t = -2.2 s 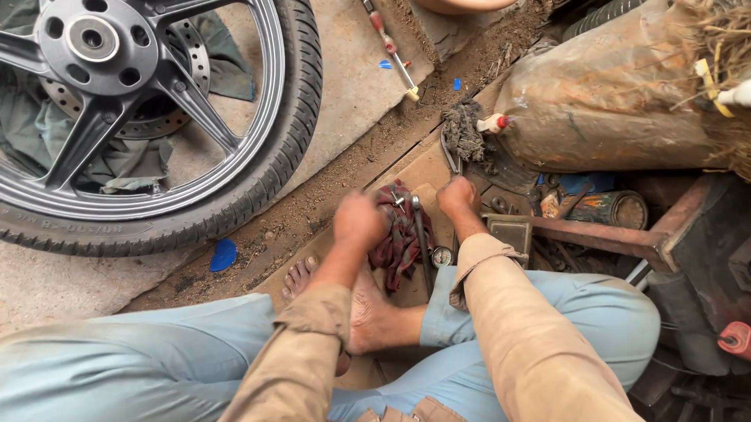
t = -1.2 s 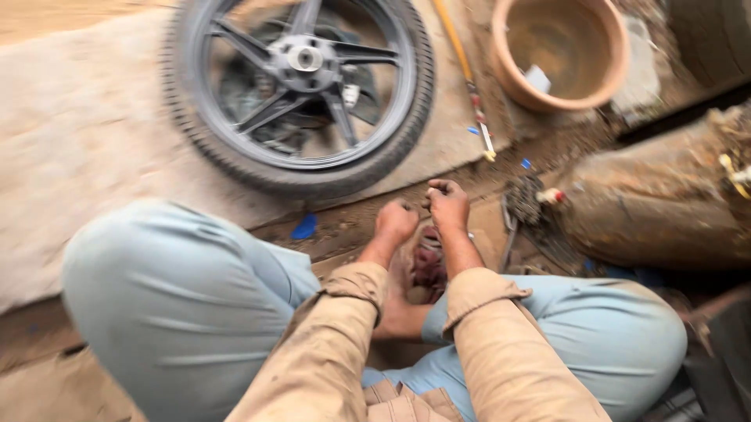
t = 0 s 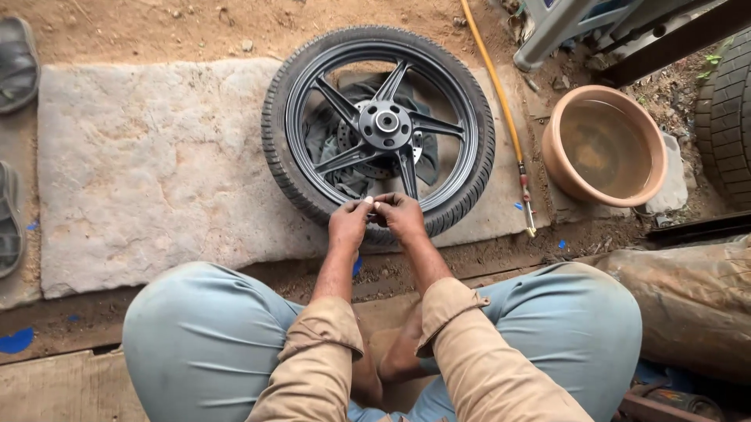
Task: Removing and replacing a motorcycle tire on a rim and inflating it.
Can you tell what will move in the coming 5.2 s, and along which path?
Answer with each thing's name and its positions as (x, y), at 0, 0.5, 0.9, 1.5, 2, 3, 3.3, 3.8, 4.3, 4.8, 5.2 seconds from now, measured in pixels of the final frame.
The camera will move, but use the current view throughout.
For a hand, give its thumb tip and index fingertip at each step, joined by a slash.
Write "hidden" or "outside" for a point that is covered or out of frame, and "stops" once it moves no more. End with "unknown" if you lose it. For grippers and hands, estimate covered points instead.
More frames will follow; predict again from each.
black motorcycle wheel with tire: (385, 124) (385, 124) (385, 124) (385, 124) (377, 105) (371, 121) (371, 120) (381, 134) stops
small metal valve core tool: (368, 204) hidden hidden hidden hidden hidden hidden (383, 206) (391, 200) (375, 194) (383, 205)
left hand: (368, 200)/(372, 207) (364, 202)/(365, 203) (351, 139)/(352, 144) (360, 172)/(359, 175) (362, 184)/(359, 182) (375, 195)/(373, 197) (375, 196)/(366, 197) (381, 209)/(373, 187) (390, 200)/(388, 199) (375, 195)/(366, 188) (373, 208)/(371, 195)
right hand: (376, 202)/(375, 199) (375, 243)/(374, 239) (366, 289)/(361, 284) (380, 312)/(363, 311) (397, 205)/(401, 212) (395, 210)/(404, 210) (394, 208)/(403, 207) (388, 191)/(387, 193) (400, 197)/(399, 198) (387, 195)/(385, 193) (384, 195)/(385, 194)

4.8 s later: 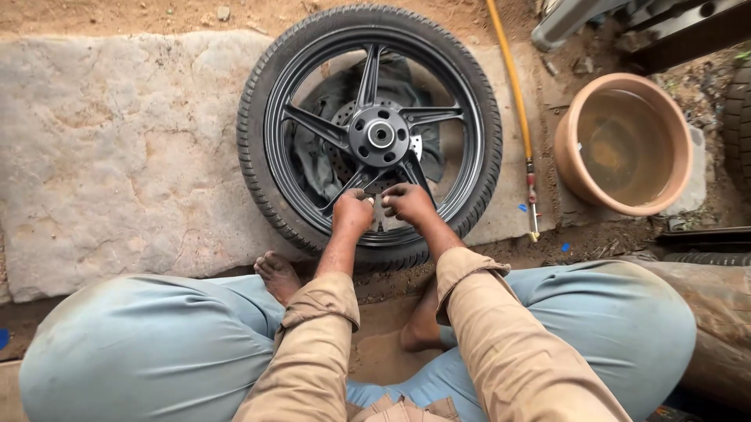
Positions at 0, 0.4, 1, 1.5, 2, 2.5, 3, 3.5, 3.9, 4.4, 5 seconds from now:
left hand: (372, 201)/(362, 191) (370, 214)/(368, 197) (370, 218)/(369, 199) (373, 218)/(368, 200) (377, 216)/(364, 196) (376, 216)/(362, 196) (376, 217)/(362, 195) (375, 216)/(363, 195) (384, 214)/(364, 196) (377, 210)/(368, 196) (389, 205)/(383, 202)
right hand: (385, 199)/(383, 195) (382, 197)/(383, 195) (381, 200)/(381, 197) (383, 197)/(379, 197) (377, 198)/(377, 199) (377, 197)/(380, 198) (378, 200)/(375, 199) (376, 196)/(375, 197) (375, 201)/(383, 201) (377, 197)/(376, 198) (422, 192)/(422, 187)

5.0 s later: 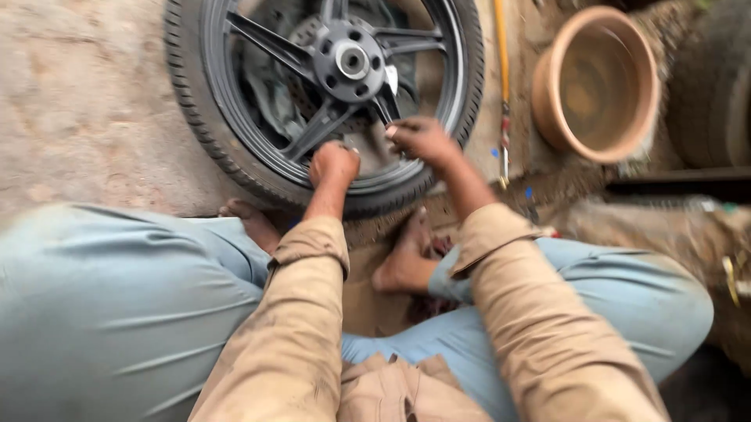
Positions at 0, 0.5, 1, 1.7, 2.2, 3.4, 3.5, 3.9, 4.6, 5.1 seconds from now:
dial tire pressure gauge: hidden (475, 314) hidden hidden hidden (386, 168) (390, 167) (404, 152) (420, 116) (429, 113)
small metal valve core tool: hidden (349, 145) (346, 144) hidden hidden hidden hidden hidden (334, 114) (343, 56)
left hand: (354, 152)/(346, 149) (356, 156)/(348, 160) (354, 151)/(346, 154) (346, 147)/(338, 145) (351, 147)/(341, 150) (358, 146)/(355, 140) (350, 139)/(348, 136) (347, 140)/(346, 144) (337, 124)/(333, 121) (342, 61)/(344, 55)
right hand: (390, 134)/(388, 130) (450, 161)/(448, 159) (407, 177)/(416, 157) (461, 143)/(501, 123) (436, 225)/(446, 197) (402, 157)/(399, 157) (408, 156)/(404, 155) (413, 144)/(416, 143) (425, 120)/(420, 121) (425, 120)/(423, 122)

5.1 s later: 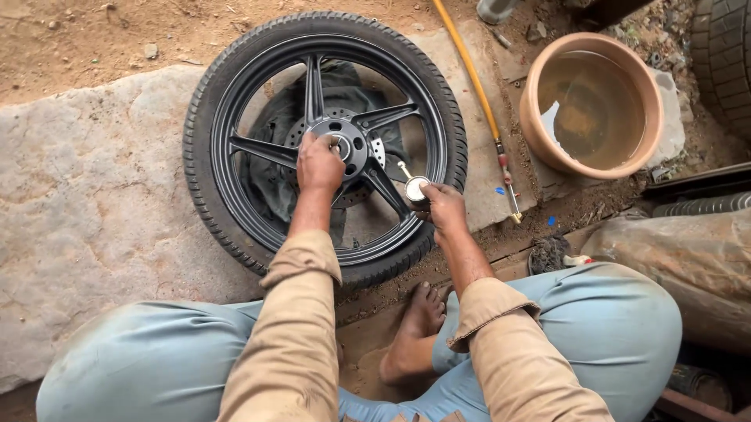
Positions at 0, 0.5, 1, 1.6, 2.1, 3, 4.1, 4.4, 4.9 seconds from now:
dial tire pressure gauge: (417, 189) (422, 187) (463, 190) (483, 202) (477, 208) stops
yellow air hose with metal chuck: (503, 164) (503, 164) (503, 164) (503, 164) (498, 168) (368, 183) (344, 173) stops
left hand: (334, 147)/(335, 141) (335, 164)/(325, 145) (328, 157)/(322, 157) (325, 187)/(313, 179) (332, 201)/(321, 192) (361, 287)/(328, 220) (363, 306)/(335, 226) stops
right hand: (422, 185)/(423, 184) (427, 182)/(431, 180) (473, 187)/(476, 185) (488, 202)/(488, 201) (493, 169)/(505, 173) (356, 173)/(361, 168) (332, 170)/(344, 162) stops

